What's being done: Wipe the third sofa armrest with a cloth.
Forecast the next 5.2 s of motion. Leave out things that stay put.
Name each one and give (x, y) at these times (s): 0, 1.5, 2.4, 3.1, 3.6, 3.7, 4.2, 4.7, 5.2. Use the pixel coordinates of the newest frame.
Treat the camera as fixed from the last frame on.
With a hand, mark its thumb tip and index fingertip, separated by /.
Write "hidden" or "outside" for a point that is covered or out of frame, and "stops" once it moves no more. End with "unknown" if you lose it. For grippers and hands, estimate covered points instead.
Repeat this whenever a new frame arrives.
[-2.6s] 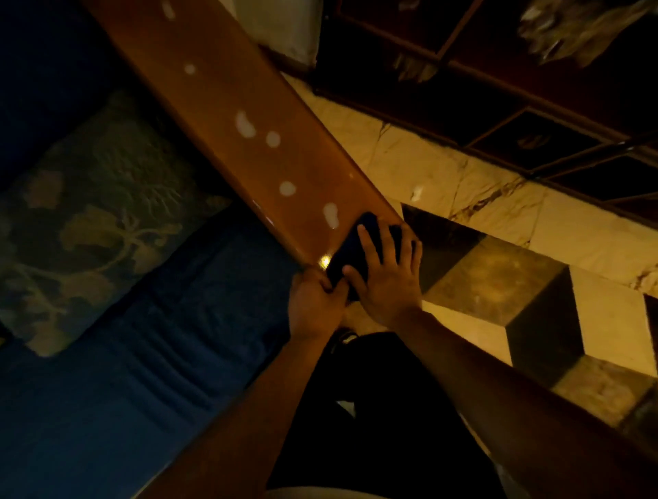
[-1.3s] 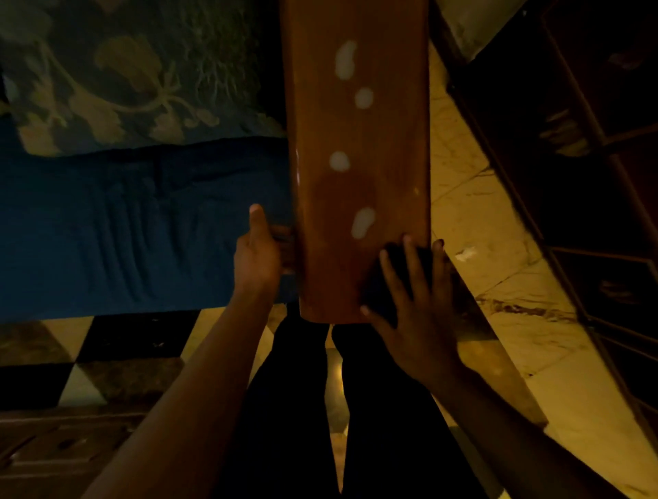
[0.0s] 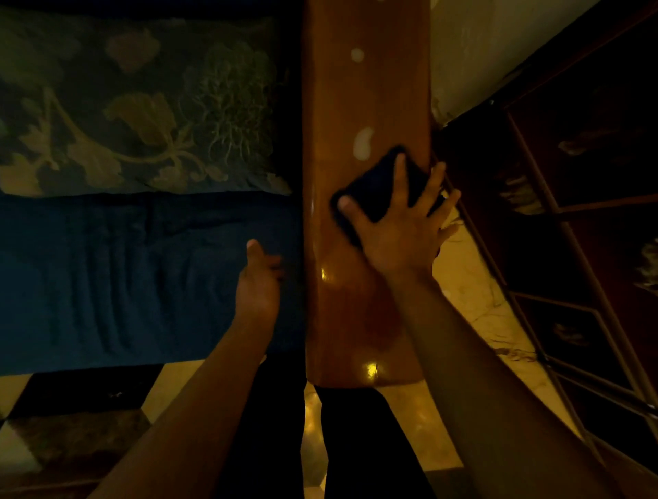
dark blue cloth: (386, 196) (389, 131) outside (305, 70) (308, 306) (329, 353) outside outside outside
left hand: (248, 240)/(284, 257) (280, 114)/(293, 147) (267, 56)/(306, 90) (255, 201)/(306, 227) (210, 291)/(255, 298) (227, 268)/(261, 280) (301, 53)/(303, 63) outside outside
right hand: (350, 193)/(407, 159) (344, 148)/(390, 99) outside (296, 79)/(312, 70) (311, 353)/(316, 332) (350, 368)/(322, 353) outside outside outside

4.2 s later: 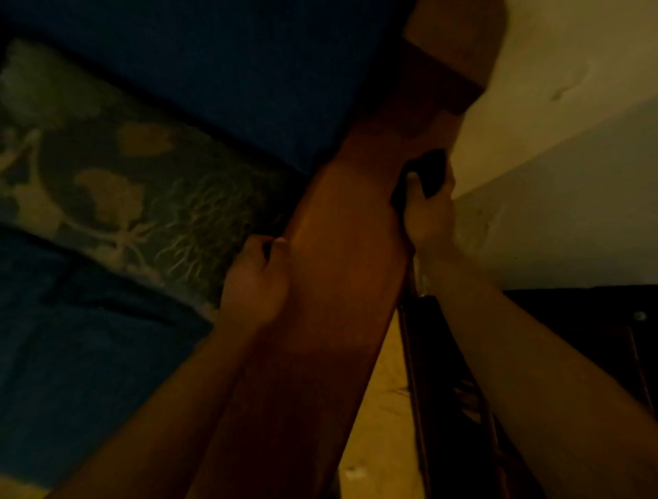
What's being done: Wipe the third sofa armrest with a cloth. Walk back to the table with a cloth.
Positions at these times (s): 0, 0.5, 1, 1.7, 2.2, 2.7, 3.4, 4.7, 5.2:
dark blue cloth: (424, 177) (446, 142) (462, 106) (374, 330) (348, 257) (246, 355) outside hidden hidden
left hand: (281, 230)/(284, 233) (373, 199)/(359, 184) (378, 186)/(373, 167) (300, 310)/(292, 286) (198, 493)/(200, 454) outside outside unknown
right hand: (416, 170)/(434, 166) (437, 123)/(427, 150) (430, 114)/(440, 103) (351, 336)/(382, 319) (286, 291)/(318, 246) (197, 391)/(229, 338) outside unknown

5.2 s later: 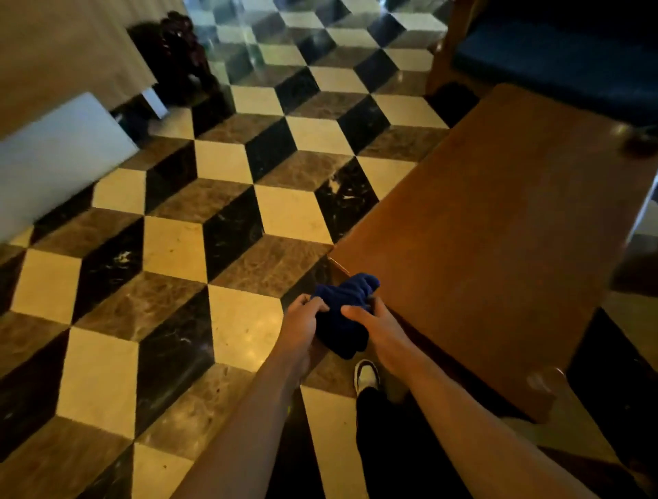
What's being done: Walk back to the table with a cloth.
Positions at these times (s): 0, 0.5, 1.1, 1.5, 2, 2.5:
dark blue cloth: (344, 311) (273, 176) (303, 92) (399, 56) (478, 41) (506, 72)
left hand: (326, 305)/(326, 299) (262, 174)/(259, 172) (300, 86)/(299, 85) (393, 52)/(397, 51) (476, 35)/(485, 34) (503, 65)/(515, 62)
right hand: (335, 304)/(348, 288) (273, 172)/(279, 162) (301, 90)/(315, 89) (399, 55)/(410, 49) (479, 33)/(488, 43) (501, 73)/(506, 81)

